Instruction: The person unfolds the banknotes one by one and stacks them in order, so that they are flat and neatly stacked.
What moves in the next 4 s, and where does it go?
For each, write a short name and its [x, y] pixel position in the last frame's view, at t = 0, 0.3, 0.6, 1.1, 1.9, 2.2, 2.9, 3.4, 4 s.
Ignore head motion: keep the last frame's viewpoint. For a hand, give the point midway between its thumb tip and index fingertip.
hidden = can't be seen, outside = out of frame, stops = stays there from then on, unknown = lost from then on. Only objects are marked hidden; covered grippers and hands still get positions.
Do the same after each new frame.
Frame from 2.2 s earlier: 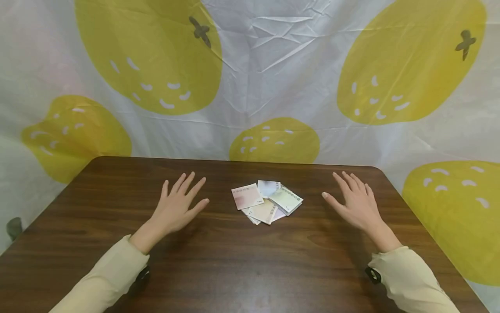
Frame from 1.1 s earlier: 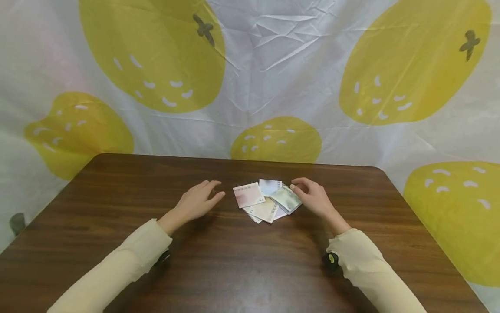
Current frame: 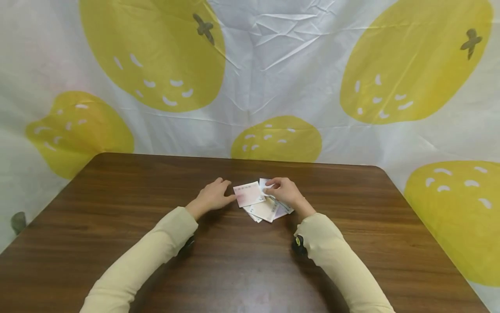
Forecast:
pink 100 banknote: [248, 194] [249, 194] [249, 194] [249, 194] [250, 193] [251, 192] [256, 195] [260, 200] [264, 203]
left hand: [238, 188] [239, 190] [240, 191] [242, 193] [242, 186] [241, 181] [245, 183] [250, 185] [256, 187]
right hand: [267, 186] [263, 187] [262, 188] [262, 190] [263, 189] [265, 187] [270, 191] [274, 195] [277, 198]

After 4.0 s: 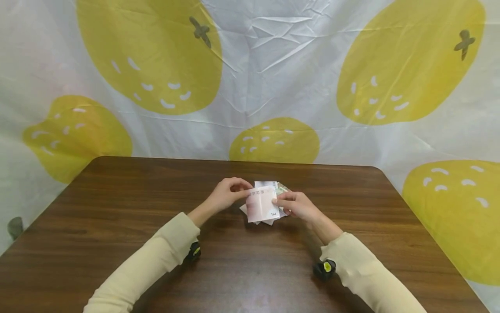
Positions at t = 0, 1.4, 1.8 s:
pink 100 banknote: [263, 204] [263, 215] [265, 219]
left hand: [254, 189] [252, 191] [248, 201]
right hand: [275, 200] [284, 204] [292, 207]

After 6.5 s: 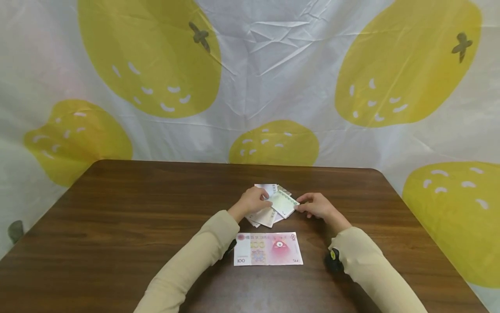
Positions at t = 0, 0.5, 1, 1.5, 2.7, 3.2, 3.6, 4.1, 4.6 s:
green 50 banknote: [284, 204] [282, 205] [281, 198] [278, 205] [271, 217] [271, 223] [272, 225] [266, 228] [265, 231]
left hand: [271, 198] [270, 200] [268, 198] [266, 202] [266, 205] [264, 206] [262, 207] [258, 207] [255, 211]
right hand: [296, 203] [296, 203] [294, 201] [294, 202] [288, 213] [287, 213] [288, 214] stops

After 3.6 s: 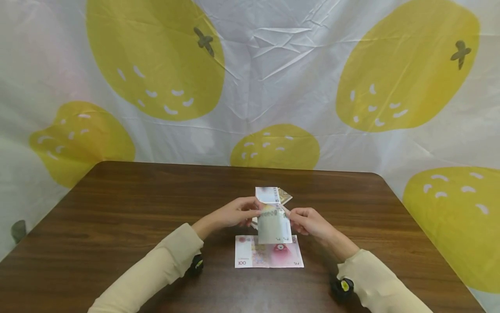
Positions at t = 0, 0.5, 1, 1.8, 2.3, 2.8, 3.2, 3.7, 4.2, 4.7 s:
green 50 banknote: [273, 227] [267, 230] [266, 233] [270, 239] [271, 244] [269, 249] stops
left hand: [264, 209] [259, 209] [256, 213] [252, 223] [252, 226] [250, 230] [248, 233] [248, 233] [250, 234] [249, 228]
right hand: [290, 216] [290, 214] [293, 216] [298, 222] [295, 225] [293, 230] [292, 232] [293, 233] [295, 232] [295, 228]

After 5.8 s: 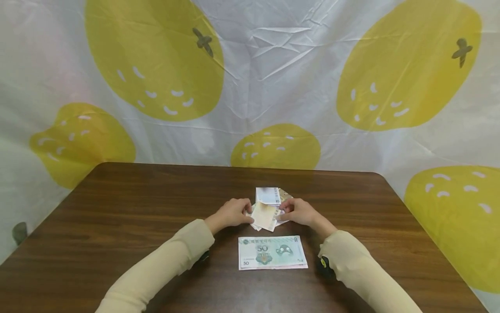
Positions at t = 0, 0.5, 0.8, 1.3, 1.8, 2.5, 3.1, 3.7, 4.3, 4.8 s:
tan 20 banknote: [265, 216] [265, 215] [266, 214] [266, 199] [269, 198] [268, 205] [263, 200] [266, 208] [268, 217] [274, 232]
left hand: [255, 213] [255, 214] [255, 211] [257, 206] [259, 202] [258, 198] [255, 197] [250, 197] [250, 198] [251, 215]
right hand: [280, 210] [281, 210] [281, 207] [280, 206] [282, 207] [282, 210] [286, 208] [291, 205] [293, 208] [295, 214]

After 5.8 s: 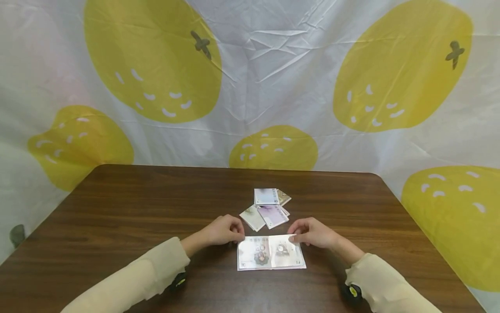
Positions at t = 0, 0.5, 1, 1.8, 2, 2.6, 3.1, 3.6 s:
left hand: [246, 234] [247, 235] [249, 224] [251, 196] [252, 194] [255, 195] [259, 198] [259, 199]
right hand: [290, 233] [290, 235] [289, 220] [290, 196] [289, 194] [283, 194] [279, 196] [279, 197]

